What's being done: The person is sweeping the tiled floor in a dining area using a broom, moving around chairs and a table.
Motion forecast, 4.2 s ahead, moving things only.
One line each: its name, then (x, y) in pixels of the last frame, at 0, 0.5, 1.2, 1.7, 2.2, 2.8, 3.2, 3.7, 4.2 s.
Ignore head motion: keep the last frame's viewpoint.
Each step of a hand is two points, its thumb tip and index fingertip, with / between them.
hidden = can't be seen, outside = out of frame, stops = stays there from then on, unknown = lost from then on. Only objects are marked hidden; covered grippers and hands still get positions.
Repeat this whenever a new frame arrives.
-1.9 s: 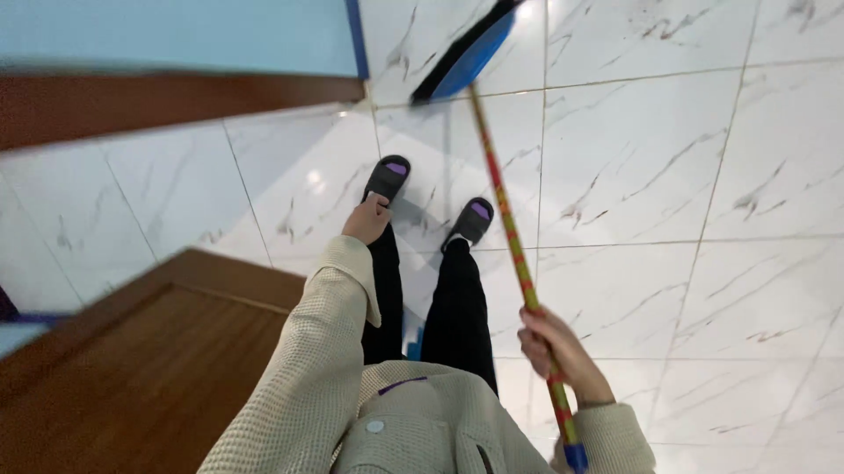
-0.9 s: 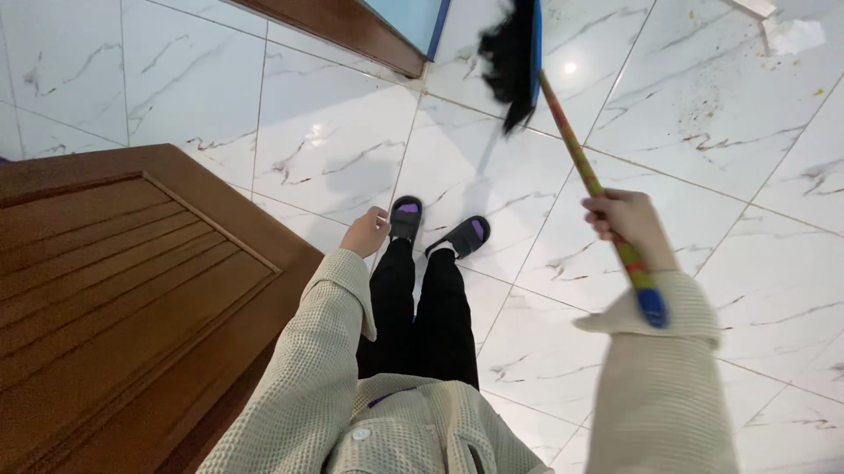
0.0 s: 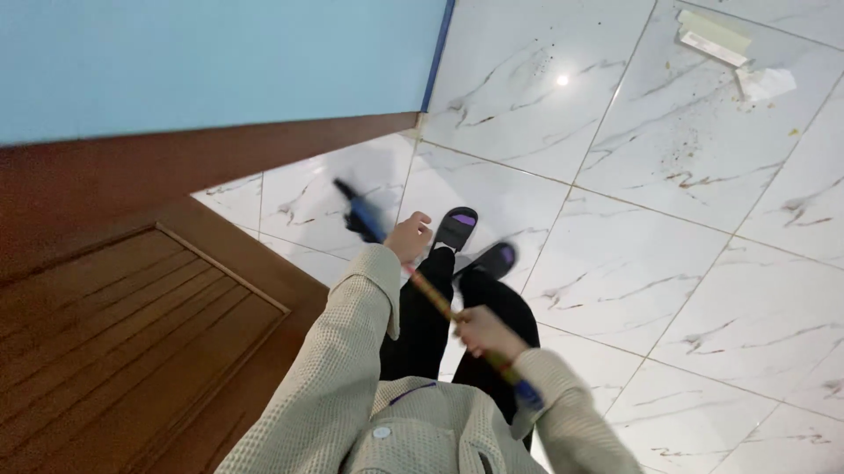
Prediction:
broom with red-yellow handle and blue head: (425, 287) (603, 116) (646, 110) (575, 213) outside (565, 242) (757, 33) (596, 119) outside
left hand: (431, 231)/(428, 219) (431, 224)/(424, 217) (468, 227)/(461, 221) (479, 204)/(471, 197) (478, 203)/(470, 199) (506, 178)/(498, 173) (508, 182)/(498, 177) (477, 185)/(467, 179) (467, 125)/(460, 121)
right hand: (453, 330)/(452, 330) (644, 144)/(635, 140) (715, 210)/(683, 195) (612, 228)/(596, 227) (710, 39)/(703, 29) (614, 275)/(599, 269) (772, 78)/(770, 81) (639, 191)/(621, 179) (647, 42)/(646, 44)

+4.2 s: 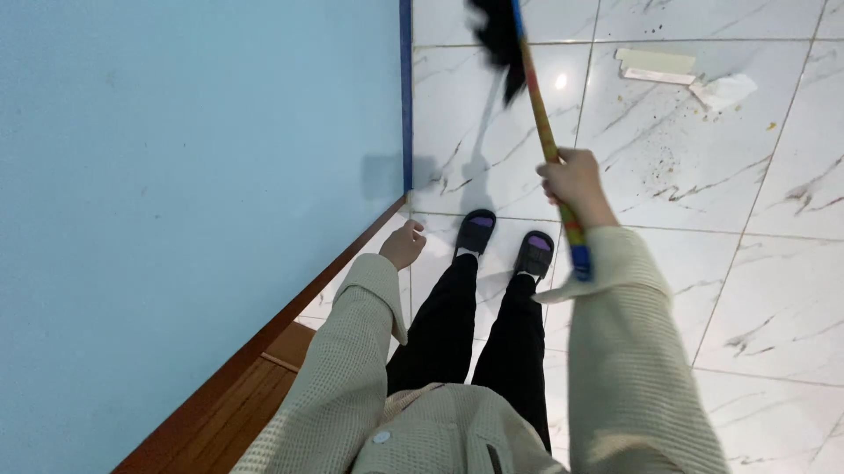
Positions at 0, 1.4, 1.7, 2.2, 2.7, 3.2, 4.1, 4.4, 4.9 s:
broom with red-yellow handle and blue head: (542, 125) (647, 209) (701, 226) (667, 428) (734, 260) (772, 391) outside outside (836, 392)
left hand: (425, 238)/(422, 231) (486, 244)/(483, 236) (495, 229)/(489, 217) (504, 236)/(497, 221) (585, 276)/(576, 265) (617, 275)/(608, 260) (682, 167)/(672, 153) (729, 145)/(719, 129) (758, 149)/(743, 137)
right hand: (538, 167)/(542, 163) (586, 242)/(582, 245) (639, 295)/(642, 305) (610, 467)/outside (664, 299)/(662, 308) outside/(684, 473) (751, 248)/(749, 248) outside (803, 396)/(796, 397)

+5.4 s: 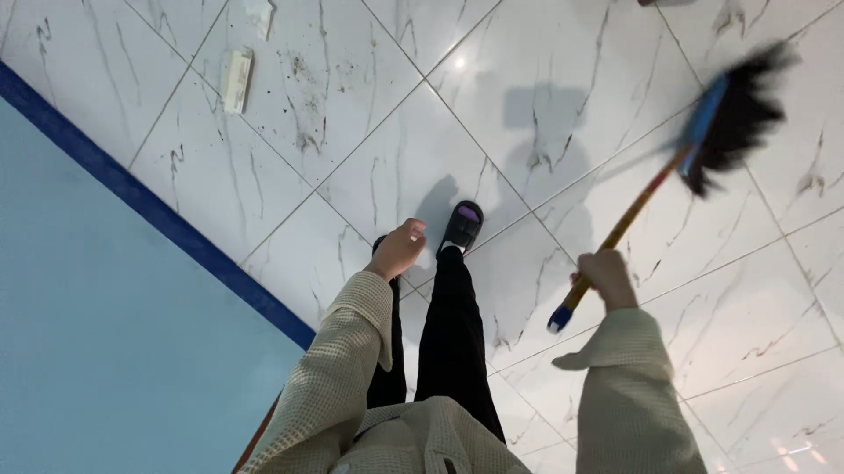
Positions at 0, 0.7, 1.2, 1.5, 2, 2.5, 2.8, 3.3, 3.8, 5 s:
broom with red-yellow handle and blue head: (646, 195) (648, 123) (552, 99) (551, 151) (538, 90) (507, 183) (611, 124) (373, 192) (548, 242) (346, 204)
left hand: (423, 238)/(421, 225) (392, 225)/(389, 217) (387, 248)/(387, 245) (400, 243)/(398, 238) (388, 249)/(388, 243) (397, 253)/(395, 243) (396, 256)/(393, 247) (392, 266)/(390, 259) (365, 272)/(364, 262) (229, 269)/(235, 260)
right hand: (582, 260)/(586, 265) (630, 225)/(636, 229) (531, 161)/(552, 147) (581, 243)/(587, 237) (534, 149)/(548, 136) (559, 283)/(567, 278) (605, 208)/(621, 197) (413, 271)/(422, 267) (549, 329)/(560, 339) (357, 346)/(376, 345)

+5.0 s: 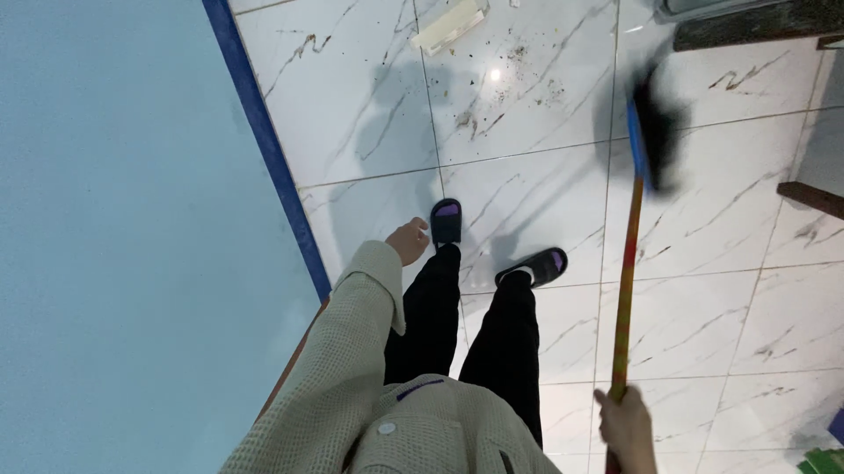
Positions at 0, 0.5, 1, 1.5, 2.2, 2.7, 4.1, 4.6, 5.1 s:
broom with red-yellow handle and blue head: (629, 263) (527, 237) (544, 120) (627, 239) (532, 175) (607, 213) (538, 165) (532, 293) (520, 34)
left hand: (426, 239)/(424, 228) (397, 238)/(392, 229) (411, 230)/(408, 222) (391, 240)/(388, 232) (421, 240)/(418, 231) (405, 237)/(401, 230) (434, 227)/(429, 224) (449, 257)/(442, 253) (485, 269)/(478, 266)
right hand: (596, 393)/(611, 398) (513, 256)/(516, 263) (526, 157)/(532, 152) (599, 388)/(617, 382) (513, 231)/(509, 233) (602, 362)/(609, 355) (678, 223)/(680, 253) (574, 296)/(556, 286) (623, 8)/(611, 1)

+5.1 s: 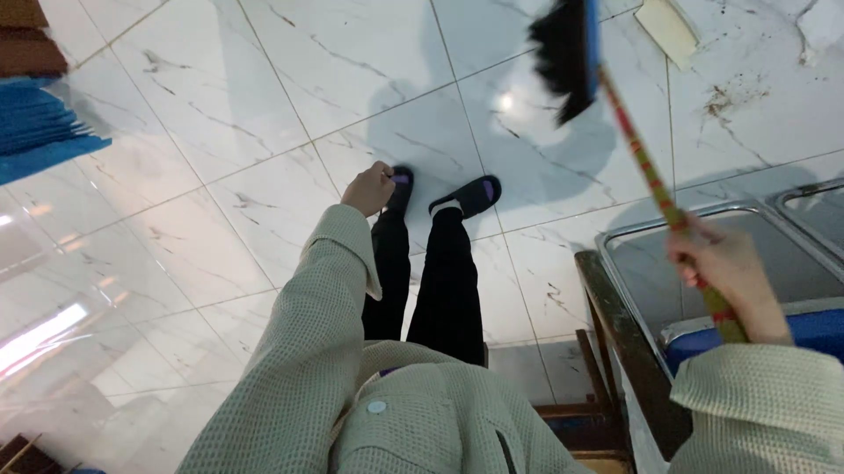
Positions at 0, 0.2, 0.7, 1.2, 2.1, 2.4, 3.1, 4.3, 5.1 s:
broom with red-yellow handle and blue head: (644, 161) (682, 135) (379, 202) (354, 72) (323, 103) (353, 38) outside outside (712, 67)
left hand: (392, 182)/(388, 173) (391, 182)/(388, 173) (333, 152)/(329, 142) (282, 102)/(285, 98) (263, 42)/(260, 31) (292, 34)/(287, 30) outside outside outside
right hand: (671, 242)/(669, 228) (681, 231)/(694, 198) (435, 306)/(431, 300) (405, 134)/(403, 131) (380, 172)/(372, 165) (386, 84)/(386, 84) outside outside (751, 145)/(725, 127)

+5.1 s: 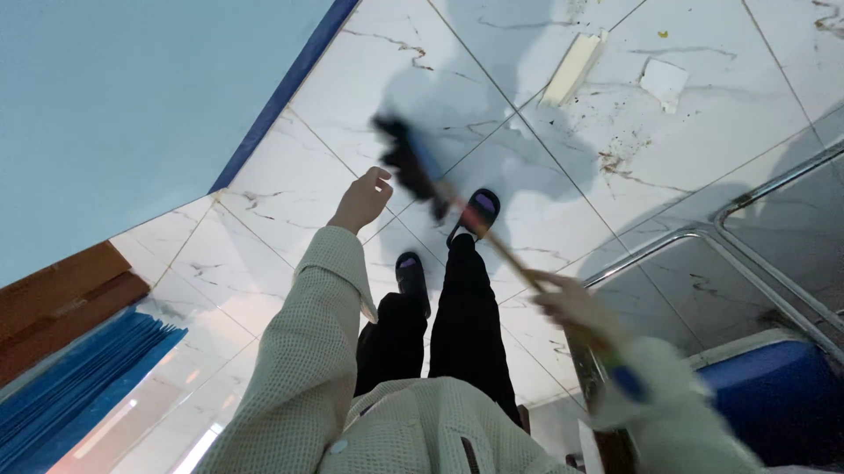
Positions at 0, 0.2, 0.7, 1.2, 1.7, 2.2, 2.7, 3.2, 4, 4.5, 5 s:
broom with red-yellow handle and blue head: (494, 244) (627, 222) (601, 210) (321, 279) (512, 65) outside (457, 153) outside (581, 264) (569, 295) (665, 277)
left hand: (390, 188)/(385, 178) (398, 191)/(395, 181) (368, 192)/(364, 182) (304, 150)/(306, 142) (337, 142)/(332, 137) outside (452, 19)/(444, 15) (517, 3)/outside outside (616, 67)/(617, 60) (631, 150)/(629, 140)
right hand: (533, 299)/(526, 276) (662, 277)/(652, 283) (615, 317)/(617, 275) (347, 317)/(341, 292) (557, 123)/(544, 105) outside (494, 193)/(478, 179) outside (477, 351)/(465, 344) (546, 281)/(540, 279) (630, 243)/(624, 244)

